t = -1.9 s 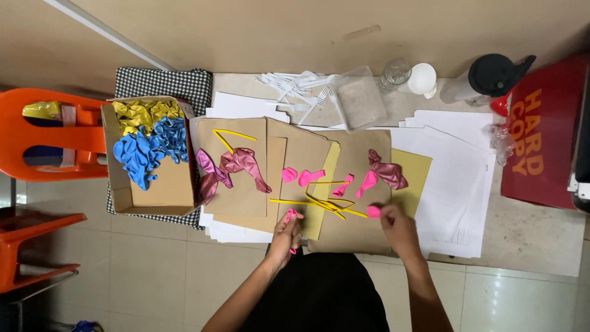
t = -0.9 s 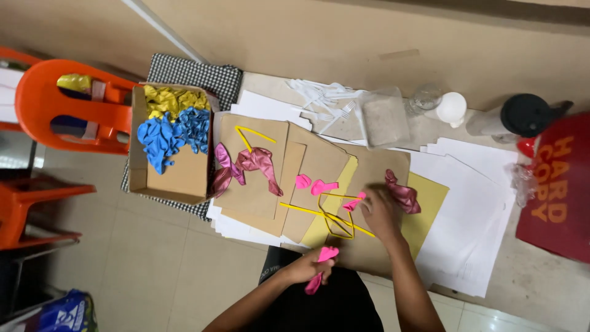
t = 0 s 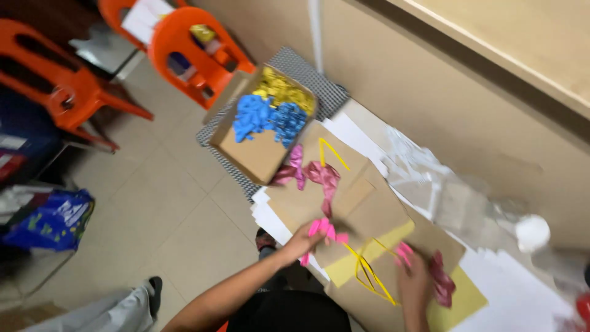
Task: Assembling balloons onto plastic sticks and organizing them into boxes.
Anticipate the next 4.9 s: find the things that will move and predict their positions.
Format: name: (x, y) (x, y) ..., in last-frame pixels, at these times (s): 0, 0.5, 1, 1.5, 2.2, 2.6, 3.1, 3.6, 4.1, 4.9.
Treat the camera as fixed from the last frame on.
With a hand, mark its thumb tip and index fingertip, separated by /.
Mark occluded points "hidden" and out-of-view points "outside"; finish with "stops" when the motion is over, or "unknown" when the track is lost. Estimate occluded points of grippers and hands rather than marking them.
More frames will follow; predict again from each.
bright pink balloon: (307, 254) (257, 255) (212, 211) (204, 161) (233, 152) (219, 159) (234, 156) (230, 153) (234, 163) (239, 153)
bright pink balloon: (318, 227) (239, 224) hidden hidden hidden hidden hidden hidden hidden hidden
bright pink balloon: (404, 254) (304, 224) (240, 196) (288, 134) (288, 134) (288, 134) hidden hidden hidden hidden
left hand: (325, 230)/(330, 228) (243, 236)/(255, 230) (184, 203)/(191, 197) (192, 137)/(203, 140) (219, 129)/(225, 136) (205, 144)/(210, 147) (223, 128)/(232, 132) (214, 134)/(217, 137) (219, 145)/(224, 145) (222, 132)/(228, 136)
right hand: (402, 261)/(409, 254) (302, 236)/(299, 232) (212, 195)/(211, 194) (258, 134)/(263, 129) (240, 131)/(242, 130) (262, 114)/(264, 109) (227, 134)/(231, 130) (273, 112)/(275, 106) (231, 138)/(233, 136) (230, 129)/(237, 120)

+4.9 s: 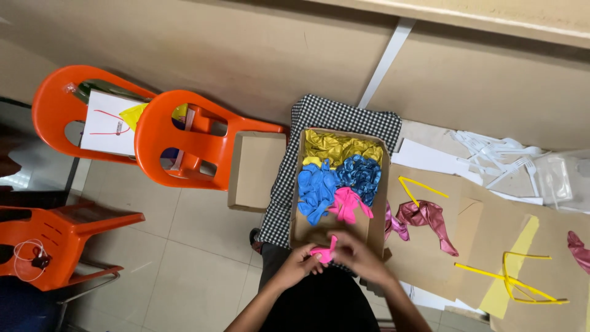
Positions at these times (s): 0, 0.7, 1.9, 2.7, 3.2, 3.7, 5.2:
bright pink balloon: (322, 255) (339, 238) (337, 193) stops
long yellow plastic strip: (486, 273) (486, 273) (486, 273) (486, 273) (574, 296) (454, 296) (319, 214)
thin yellow plastic strip: (525, 255) (525, 255) (525, 255) (525, 255) hidden hidden (342, 189)
zigzag yellow plastic strip: (531, 292) (531, 292) (531, 292) (531, 292) (496, 277) (464, 263) (353, 202)
left hand: (318, 253)/(323, 254) (328, 270)/(324, 269) (306, 298)/(310, 302) (538, 308)/(539, 301) (589, 306)/(583, 300) (487, 314)/(487, 303) (305, 199)/(319, 204)
right hand: (334, 251)/(332, 235) (346, 249)/(343, 244) outside (551, 283)/(553, 277) unknown

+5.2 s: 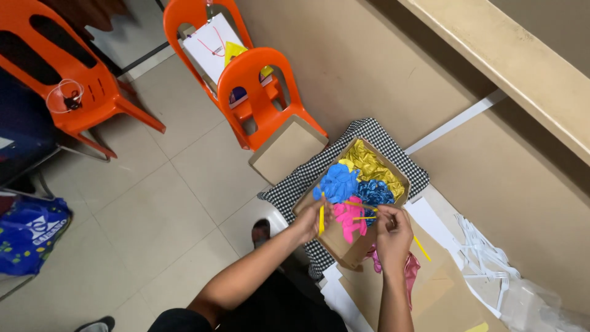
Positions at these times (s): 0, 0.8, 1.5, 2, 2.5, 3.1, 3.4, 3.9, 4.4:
V-shaped yellow plastic strip: (420, 246) (420, 246) (420, 246) (420, 246) (395, 226) (381, 265) (374, 266) (364, 295) (359, 298)
long yellow plastic strip: (322, 218) (385, 273) (363, 269) (343, 278) (317, 257) (324, 245) (333, 245) (361, 247) (360, 283)
thin yellow plastic strip: (360, 206) (388, 231) (415, 254) (415, 254) (415, 254) (415, 254) (415, 254) (415, 254) (413, 279)
zigzag yellow plastic strip: (367, 218) (378, 329) (423, 282) stops
left hand: (322, 197)/(330, 208) (399, 221)/(406, 232) (372, 252)/(380, 269) (346, 239)/(344, 249) (322, 249)/(322, 266) (374, 253)/(369, 264) (365, 252)/(360, 263) (375, 292)/(373, 300) (367, 309)/(359, 316)
right hand: (379, 215)/(381, 209) (386, 326)/(386, 321) (358, 298)/(361, 294) (359, 284)/(357, 284) (398, 234)/(404, 230) (382, 266)/(382, 259) (402, 275)/(398, 268) (385, 303)/(388, 301) (410, 302)/(423, 305)

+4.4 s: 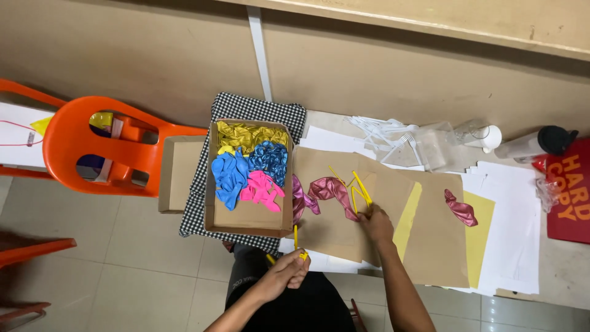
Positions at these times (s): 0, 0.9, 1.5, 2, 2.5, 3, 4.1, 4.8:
long yellow plastic strip: (296, 242) (275, 274) outside (378, 289) (369, 282) (369, 262) (334, 231) (351, 249)
zigzag yellow plastic strip: (361, 190) (361, 190) (361, 190) (361, 190) (361, 190) (361, 190) (344, 228) (353, 245)
left hand: (305, 262)/(305, 271) (297, 281)/(308, 278) (346, 331)/outside (374, 300)/(371, 308) (378, 285)/(376, 273) (375, 270)/(376, 282) (339, 232)/(341, 239) (354, 254)/(353, 256)
right hand: (359, 215)/(370, 208) (399, 317)/(394, 306) outside (388, 292)/(385, 286) (374, 281)/(371, 274) (375, 268)/(372, 262) (354, 236)/(356, 232) (370, 262)/(363, 243)

